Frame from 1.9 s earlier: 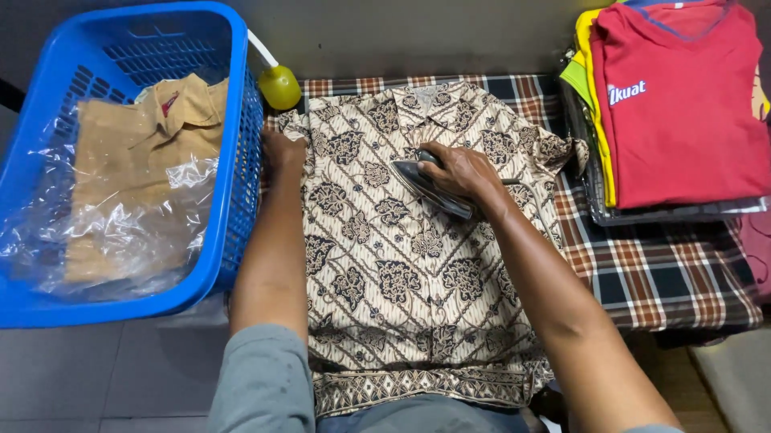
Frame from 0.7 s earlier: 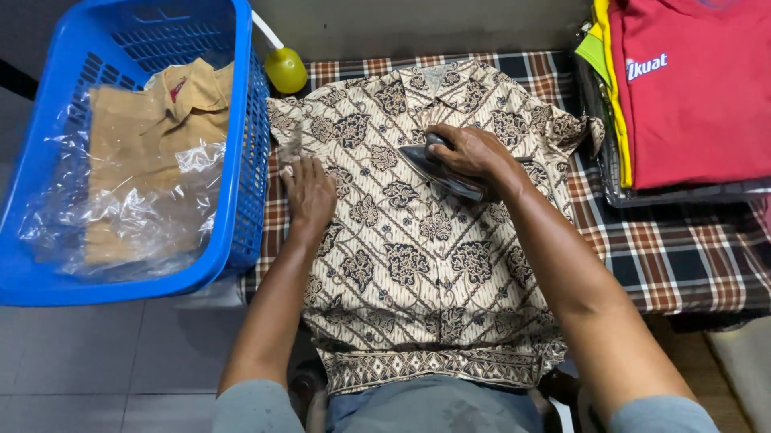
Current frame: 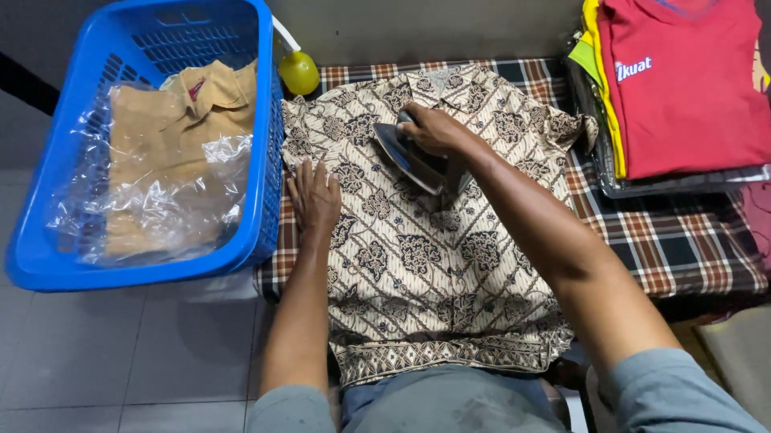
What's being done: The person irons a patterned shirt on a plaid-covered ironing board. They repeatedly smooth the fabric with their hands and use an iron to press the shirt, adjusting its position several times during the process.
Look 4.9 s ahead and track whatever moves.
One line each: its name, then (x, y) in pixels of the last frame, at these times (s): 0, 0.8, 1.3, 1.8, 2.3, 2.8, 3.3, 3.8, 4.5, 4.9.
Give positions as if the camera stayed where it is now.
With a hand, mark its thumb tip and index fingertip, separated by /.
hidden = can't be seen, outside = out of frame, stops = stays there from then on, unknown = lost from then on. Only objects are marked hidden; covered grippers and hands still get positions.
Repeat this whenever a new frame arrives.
dark metal clothes iron: (412, 156) (381, 139) (376, 123) (377, 148) (380, 181) (374, 207) (369, 223) (365, 227) (362, 232) (364, 246)
left hand: (333, 178)/(322, 164) (332, 180)/(322, 167) (333, 178)/(321, 163) (329, 179)/(321, 166) (320, 213)/(317, 197) (323, 255)/(316, 252) (316, 256)/(317, 254) (316, 256)/(317, 255) (318, 255)/(317, 254) (307, 269)/(303, 263)
right hand: (400, 136)/(399, 122) (358, 117)/(363, 105) (358, 84)/(364, 82) (356, 121)/(363, 111) (356, 157)/(364, 143) (354, 187)/(354, 171) (350, 212)/(347, 196) (343, 216)/(340, 201) (337, 227)/(334, 216) (343, 238)/(340, 227)

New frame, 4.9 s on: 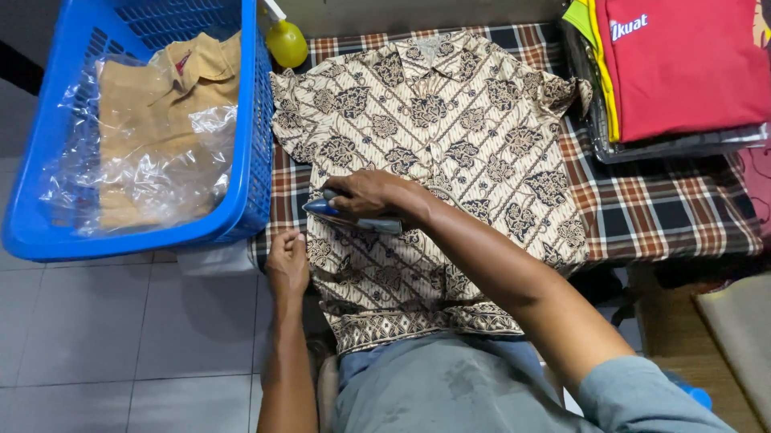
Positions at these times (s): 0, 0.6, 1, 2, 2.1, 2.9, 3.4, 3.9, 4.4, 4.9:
dark metal clothes iron: (355, 214) (388, 212) (508, 182) (509, 183) (509, 183) (508, 183) (509, 182) (511, 181) (480, 183) (462, 180)
left hand: (301, 240)/(297, 235) (286, 241)/(287, 240) (441, 311)/(434, 302) (446, 293)/(464, 288) (444, 291)/(464, 288) (442, 263)/(447, 270) (418, 259)/(451, 249) (465, 262)/(450, 268) (452, 269)/(447, 274) (455, 280)/(444, 274)
right hand: (333, 205)/(331, 196) (379, 197)/(371, 181) (502, 159)/(501, 147) (511, 173)/(511, 163) (510, 175)/(510, 165) (522, 179)/(525, 167) (534, 169)/(529, 158) (502, 161)/(506, 147) (472, 170)/(470, 154) (455, 166)/(452, 151)

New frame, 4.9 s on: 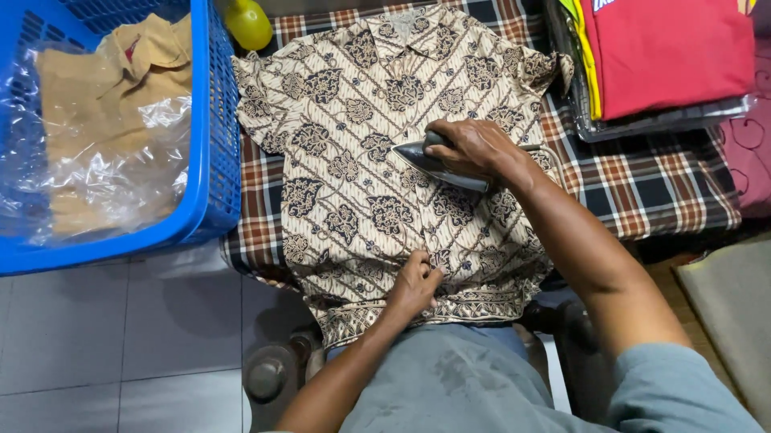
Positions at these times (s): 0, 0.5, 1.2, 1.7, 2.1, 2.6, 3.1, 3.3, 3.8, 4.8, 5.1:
dark metal clothes iron: (442, 164) (453, 163) (457, 145) (450, 127) (462, 147) (528, 169) (529, 155) (521, 157) (492, 134) (487, 98) (469, 109)
left hand: (439, 267)/(428, 261) (427, 291)/(425, 287) (427, 171)/(414, 149) stops
right hand: (434, 150)/(431, 134) (446, 150)/(445, 132) (445, 123)/(453, 110) (440, 103)/(450, 90) (454, 124)/(462, 113) (523, 150)/(537, 140) (524, 130)/(540, 122) (515, 135)/(527, 124) (491, 107)/(503, 94) (481, 69)/(494, 60) (468, 79)/(474, 63)

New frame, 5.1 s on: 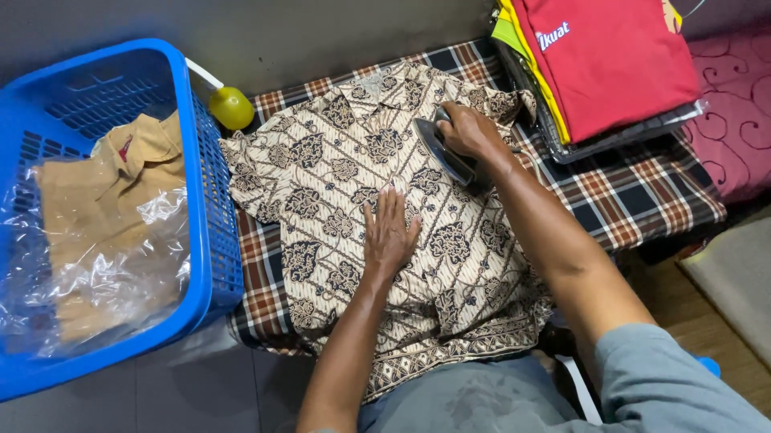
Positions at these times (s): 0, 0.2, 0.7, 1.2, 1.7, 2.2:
dark metal clothes iron: (447, 150) (459, 138) (458, 145) (485, 175) (541, 209) (597, 204)
left hand: (418, 217)/(401, 194) (418, 218)/(401, 195) (417, 218)/(401, 195) (417, 217)/(400, 195) (379, 250)/(369, 235) (295, 294)/(283, 287)
right hand: (440, 125)/(444, 110) (448, 111)/(457, 99) (448, 120)/(458, 114) (476, 155)/(486, 148) (543, 189)/(540, 168) (601, 183)/(604, 156)

